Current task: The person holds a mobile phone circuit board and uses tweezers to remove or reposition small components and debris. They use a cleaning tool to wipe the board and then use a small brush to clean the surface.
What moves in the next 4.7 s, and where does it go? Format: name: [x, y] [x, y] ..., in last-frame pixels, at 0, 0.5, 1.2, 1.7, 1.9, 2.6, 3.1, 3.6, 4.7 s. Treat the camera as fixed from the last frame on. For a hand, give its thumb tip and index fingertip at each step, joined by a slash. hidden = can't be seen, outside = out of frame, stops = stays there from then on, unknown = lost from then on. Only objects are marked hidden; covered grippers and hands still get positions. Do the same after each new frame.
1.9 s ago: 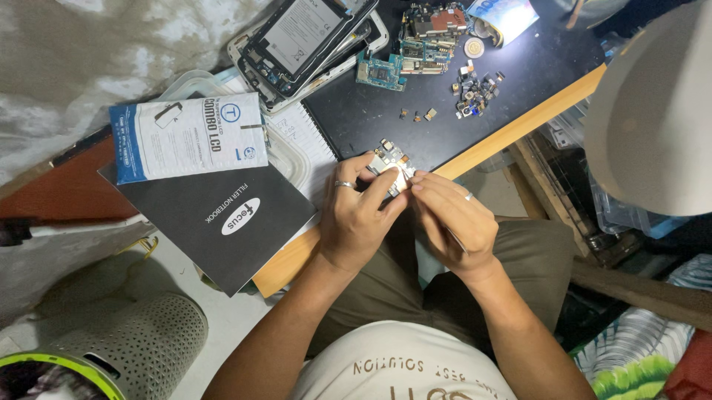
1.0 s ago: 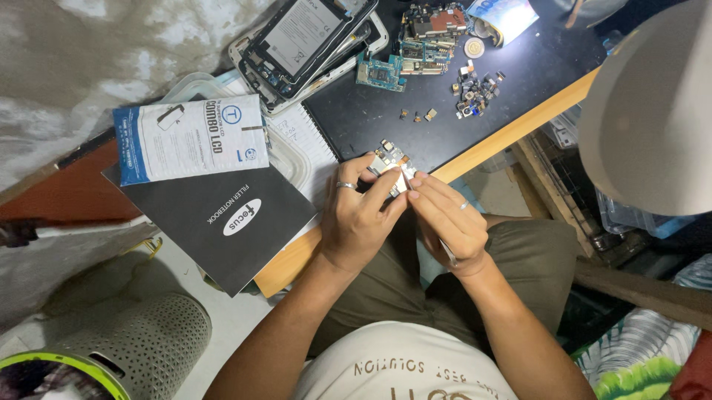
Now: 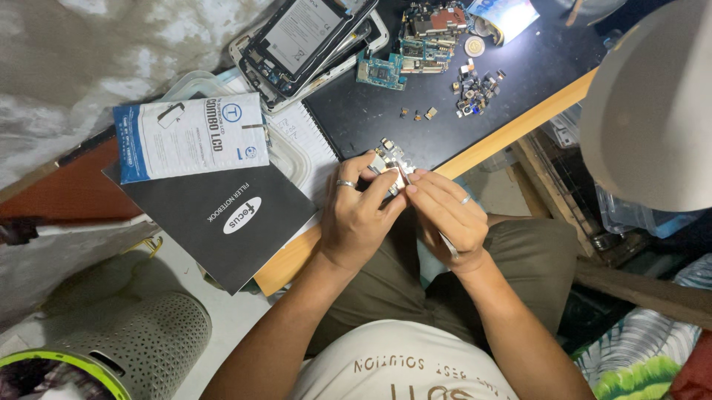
phone circuit board with silver shields and copper foil: [392, 164] [395, 169] [381, 160] [380, 161] [379, 161] [383, 163] [382, 163] [389, 169] [375, 172]
metal tweezers: [442, 236] [420, 207] [392, 172] [385, 178] [386, 176] [387, 183] [386, 184] [433, 142] [384, 155]
small orange flex connector: hidden hidden hidden hidden hidden hidden hidden [421, 135] [408, 110]
left hand: [402, 193]/[394, 171] [410, 189]/[384, 180] [399, 182]/[369, 157] [400, 181]/[365, 152] [400, 184]/[363, 149] [401, 190]/[363, 148] [399, 185]/[362, 148] [408, 191]/[360, 143] [407, 191]/[356, 139]
right hand: [413, 193]/[414, 185] [435, 198]/[444, 196] [392, 173]/[392, 158] [393, 175]/[398, 161] [396, 177]/[400, 163] [401, 182]/[402, 163] [392, 175]/[400, 165] [434, 134]/[432, 124] [384, 160]/[381, 148]

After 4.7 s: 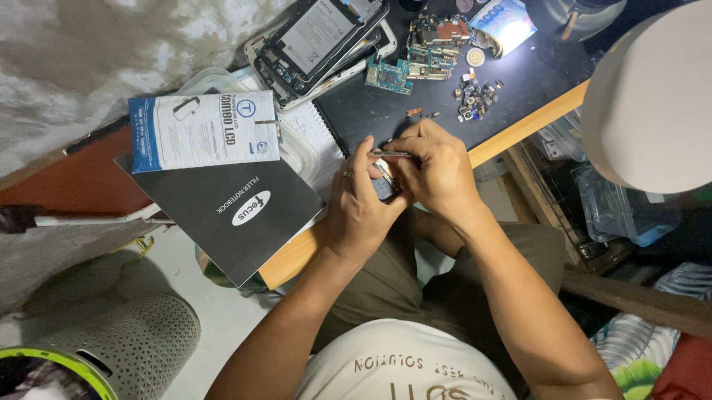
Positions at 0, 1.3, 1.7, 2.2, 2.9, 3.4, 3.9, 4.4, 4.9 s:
phone circuit board with silver shields and copper foil: [384, 169] [392, 176] [405, 175] [403, 166] [402, 154] [383, 155] [368, 144] [360, 133] [365, 134]
metal tweezers: [393, 153] [400, 145] [445, 113] [445, 179] [452, 174] [454, 163] [447, 162] [402, 158] [424, 145]
left hand: [413, 189]/[368, 137] [412, 192]/[387, 169] [420, 196]/[390, 170] [414, 187]/[391, 170] [387, 169]/[386, 154] [366, 159]/[367, 135] [341, 139]/[350, 123] [358, 148]/[344, 102] [362, 151]/[350, 110]
right hand: [392, 158]/[390, 147] [393, 147]/[397, 136] [435, 111]/[440, 105] [434, 175]/[435, 160] [420, 171]/[418, 153] [412, 166]/[405, 157] [416, 162]/[414, 155] [428, 139]/[410, 114] [450, 123]/[432, 102]

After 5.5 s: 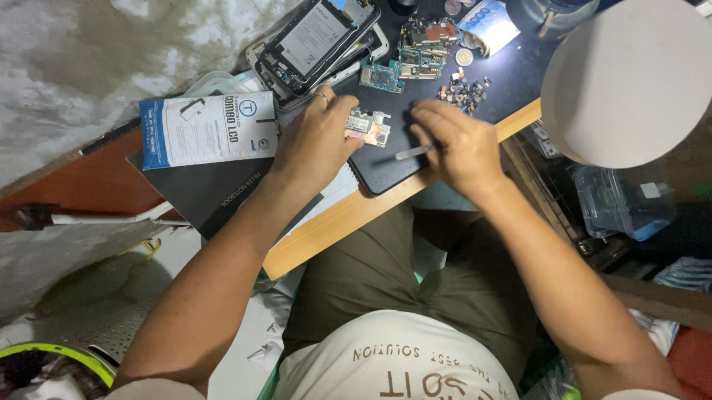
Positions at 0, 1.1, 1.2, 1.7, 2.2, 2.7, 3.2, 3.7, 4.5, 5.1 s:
phone circuit board with silver shields and copper foil: [367, 128] [390, 83] stops
metal tweezers: [415, 152] [399, 174] [397, 175] [365, 170] [320, 124] [291, 119] [295, 121] [336, 113] [462, 138] [474, 142]
blue phone circuit board with copper patches: hidden hidden hidden hidden hidden hidden hidden [309, 137] [399, 149] [401, 149]
blue and white Combo LCD package: [209, 130] [209, 130] [209, 130] [220, 129] [221, 130] [224, 137] [223, 141] [228, 139] stops
left hand: [362, 143]/[354, 104] [371, 94]/[369, 54] [370, 99]/[372, 56] [261, 173]/[256, 97] [259, 152]/[265, 99] [265, 163]/[272, 100] [270, 163]/[267, 104] [279, 162]/[279, 104] [374, 156]/[365, 124] [379, 152]/[379, 131]
right hand: [416, 129]/[416, 114] [401, 149]/[404, 131] [399, 149]/[403, 130] [358, 157]/[355, 141] [308, 135]/[313, 122] [299, 135]/[303, 128] [294, 144]/[299, 129] [316, 138]/[323, 133] [418, 149]/[424, 146] [438, 146]/[436, 138]

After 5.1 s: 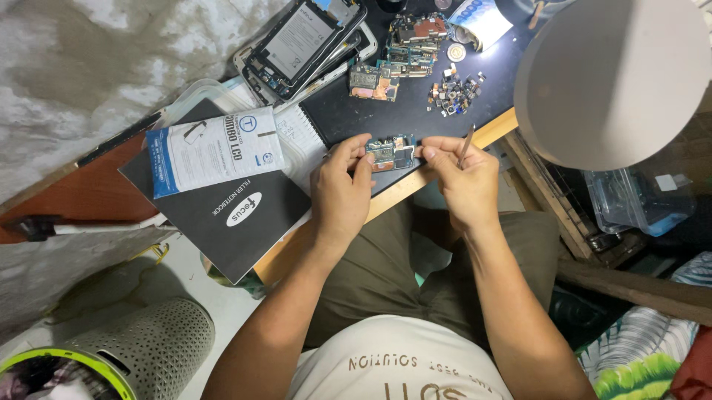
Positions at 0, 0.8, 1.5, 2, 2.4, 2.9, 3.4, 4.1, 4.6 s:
metal tweezers: [466, 143] [462, 145] [461, 145] [461, 145] [460, 145] [446, 151] [480, 147] [471, 184] [444, 209]
left hand: [367, 157]/[368, 136] [367, 156]/[366, 136] [367, 155]/[363, 135] [368, 154]/[365, 135] [368, 154]/[366, 142] [376, 174]/[378, 167] [385, 187]/[393, 175] [406, 178]/[398, 147] [406, 177]/[401, 156]
right hand: [429, 149]/[427, 140] [423, 154]/[426, 143] [423, 155]/[426, 143] [422, 154]/[425, 143] [424, 156]/[425, 141] [417, 159]/[415, 139] [462, 144]/[427, 145] [437, 172]/[439, 163] [419, 178]/[422, 168]

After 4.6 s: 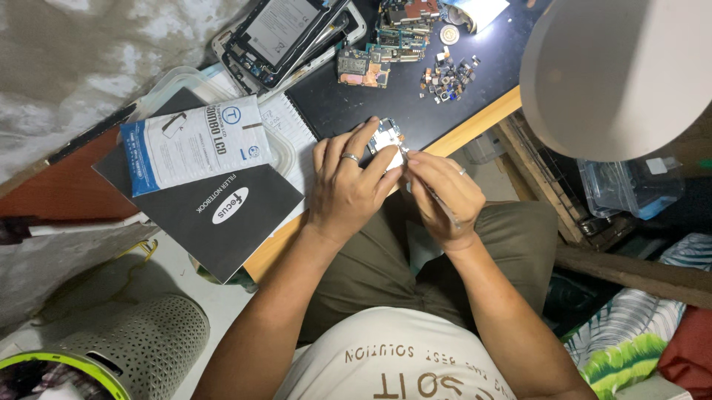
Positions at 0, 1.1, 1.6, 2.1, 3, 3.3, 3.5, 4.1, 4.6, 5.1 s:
metal tweezers: [438, 202] [430, 221] [429, 219] [427, 221] [398, 149] [390, 157] [385, 166] [407, 162] [451, 87] [441, 153]
right hand: [412, 170]/[415, 160] [404, 175]/[405, 164] [410, 173]/[404, 164] [404, 176]/[404, 166] [404, 152]/[400, 136] [387, 153]/[390, 140] [387, 156]/[394, 143] [400, 148]/[409, 146] [441, 85]/[443, 74] [421, 154]/[419, 138]

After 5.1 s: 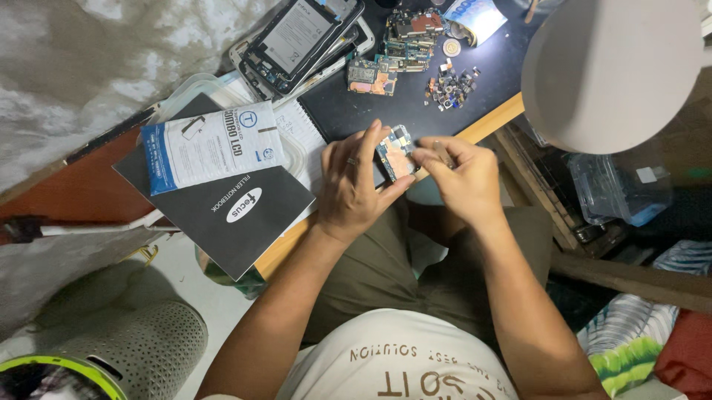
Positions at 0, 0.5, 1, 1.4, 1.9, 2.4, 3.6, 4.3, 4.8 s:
metal tweezers: [443, 156] [419, 199] [443, 178] [459, 164] hidden hidden hidden hidden hidden
left hand: [407, 177]/[375, 122] [367, 146]/[371, 128] [375, 155]/[375, 135] [374, 156]/[374, 130] [374, 154]/[379, 135] [371, 151]/[377, 133] [396, 155]/[388, 119] stops
right hand: [424, 157]/[423, 142] [417, 163]/[416, 152] [427, 159]/[430, 144] [419, 158]/[418, 154] [419, 162]/[419, 160] [417, 162]/[417, 162] [418, 168]/[419, 165] stops

